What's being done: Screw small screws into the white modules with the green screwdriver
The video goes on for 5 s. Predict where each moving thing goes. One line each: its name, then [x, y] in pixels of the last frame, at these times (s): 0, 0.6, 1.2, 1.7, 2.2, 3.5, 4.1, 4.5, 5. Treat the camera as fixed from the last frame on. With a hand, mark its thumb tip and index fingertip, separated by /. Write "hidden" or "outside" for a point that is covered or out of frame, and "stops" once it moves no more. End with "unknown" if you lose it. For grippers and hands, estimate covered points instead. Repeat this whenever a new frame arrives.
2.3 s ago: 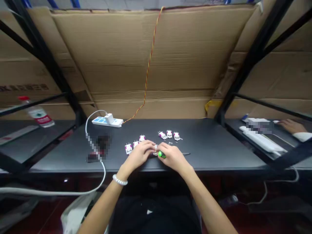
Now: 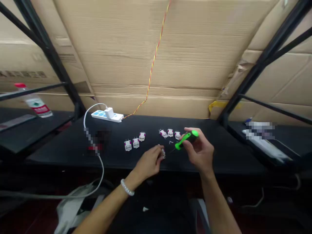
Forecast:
green and black screwdriver: [184, 140] [178, 139] [164, 136] [162, 137] [163, 137] [167, 132] [165, 139] stops
right hand: [183, 139]/[184, 130] [175, 140]/[178, 132] [162, 137]/[162, 123] [163, 137]/[160, 125] [165, 134]/[162, 124] [164, 131]/[162, 122] [166, 137]/[161, 127] [166, 136]/[161, 128] [163, 138]/[161, 129]

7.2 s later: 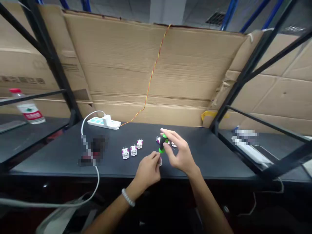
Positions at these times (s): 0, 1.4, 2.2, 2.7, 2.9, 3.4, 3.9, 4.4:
green and black screwdriver: [162, 144] [164, 146] [186, 142] [202, 143] [204, 144] [201, 144] [200, 144] [198, 144]
white and pink module: [160, 161] [160, 161] [154, 158] stops
left hand: [156, 164]/[160, 165] [157, 164]/[160, 165] [152, 161]/[155, 161] [160, 146]/[164, 148] [160, 146]/[162, 148] [157, 146]/[160, 149] [153, 147]/[157, 149] [156, 152]/[160, 155]
right hand: [163, 145]/[160, 132] [163, 144]/[160, 135] [189, 142]/[193, 130] [206, 142]/[213, 131] [207, 142]/[214, 131] [204, 143]/[208, 132] [203, 143]/[207, 132] [200, 144]/[204, 133]

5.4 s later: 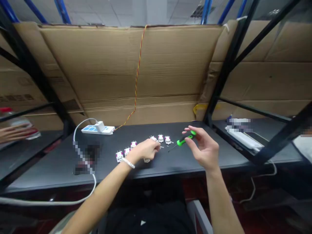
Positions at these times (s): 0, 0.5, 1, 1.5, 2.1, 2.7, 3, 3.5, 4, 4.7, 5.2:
green and black screwdriver: [184, 140] [184, 140] [181, 140] [182, 140] [181, 141] [164, 146] [162, 147] [158, 148] [148, 145] stops
left hand: [153, 151]/[157, 153] [147, 149]/[150, 152] [148, 157]/[151, 159] [148, 159]/[151, 161] [149, 160]/[151, 163] [151, 164]/[154, 166] [151, 164]/[155, 166] [152, 165]/[153, 166] [152, 165]/[151, 166] [150, 168]/[151, 165] [150, 168]/[151, 165]
right hand: [186, 139]/[188, 128] [185, 139]/[187, 129] [183, 140]/[185, 129] [183, 140]/[184, 129] [182, 141]/[183, 129] [166, 145]/[168, 132] [165, 147]/[166, 133] [160, 148]/[160, 134] [148, 145]/[145, 133] [147, 143]/[142, 135] [146, 144]/[143, 133]

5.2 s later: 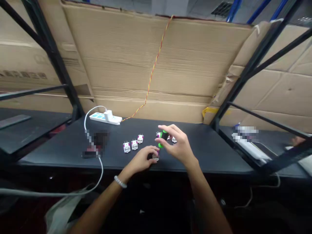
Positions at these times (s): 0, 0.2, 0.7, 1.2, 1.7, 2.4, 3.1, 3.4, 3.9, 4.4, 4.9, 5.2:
right hand: [159, 139]/[158, 127] [161, 138]/[155, 127] [161, 137]/[157, 127] [158, 136]/[158, 129] [164, 135]/[159, 125] [157, 136]/[158, 130] [162, 134]/[160, 126] [161, 135]/[164, 129] [160, 136]/[160, 132] [166, 135]/[162, 128] [166, 138]/[160, 129] [159, 133]/[164, 134]

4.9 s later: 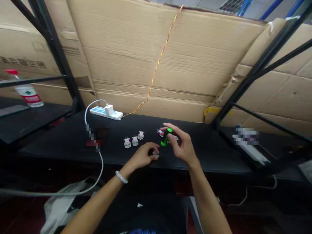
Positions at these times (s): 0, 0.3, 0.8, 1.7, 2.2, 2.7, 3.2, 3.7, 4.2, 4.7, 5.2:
green and black screwdriver: [166, 138] [167, 138] [167, 138] [166, 138] [165, 138] [170, 138] [194, 139] [206, 139] [209, 140] stops
white and pink module: [156, 154] [155, 154] [154, 154] [154, 154] [154, 154] [155, 154] [152, 138] [153, 137] [155, 136] [157, 134] hidden
white and pink module: [160, 133] [160, 133] [160, 133] [160, 133] [160, 133] [160, 133] [160, 133] [162, 136] [157, 144] stops
left hand: [156, 158]/[157, 155] [156, 159]/[157, 156] [156, 158]/[157, 155] [156, 158]/[157, 156] [156, 158]/[157, 156] [155, 156]/[157, 154] [148, 141]/[154, 138] [160, 142]/[162, 139] [162, 136]/[164, 138] unknown
right hand: [169, 135]/[163, 126] [162, 130]/[167, 132] [161, 135]/[161, 128] [166, 137]/[163, 127] [167, 137]/[163, 130] [172, 136]/[170, 127] [197, 138]/[198, 129] [210, 138]/[213, 129] [213, 138]/[216, 129] stops

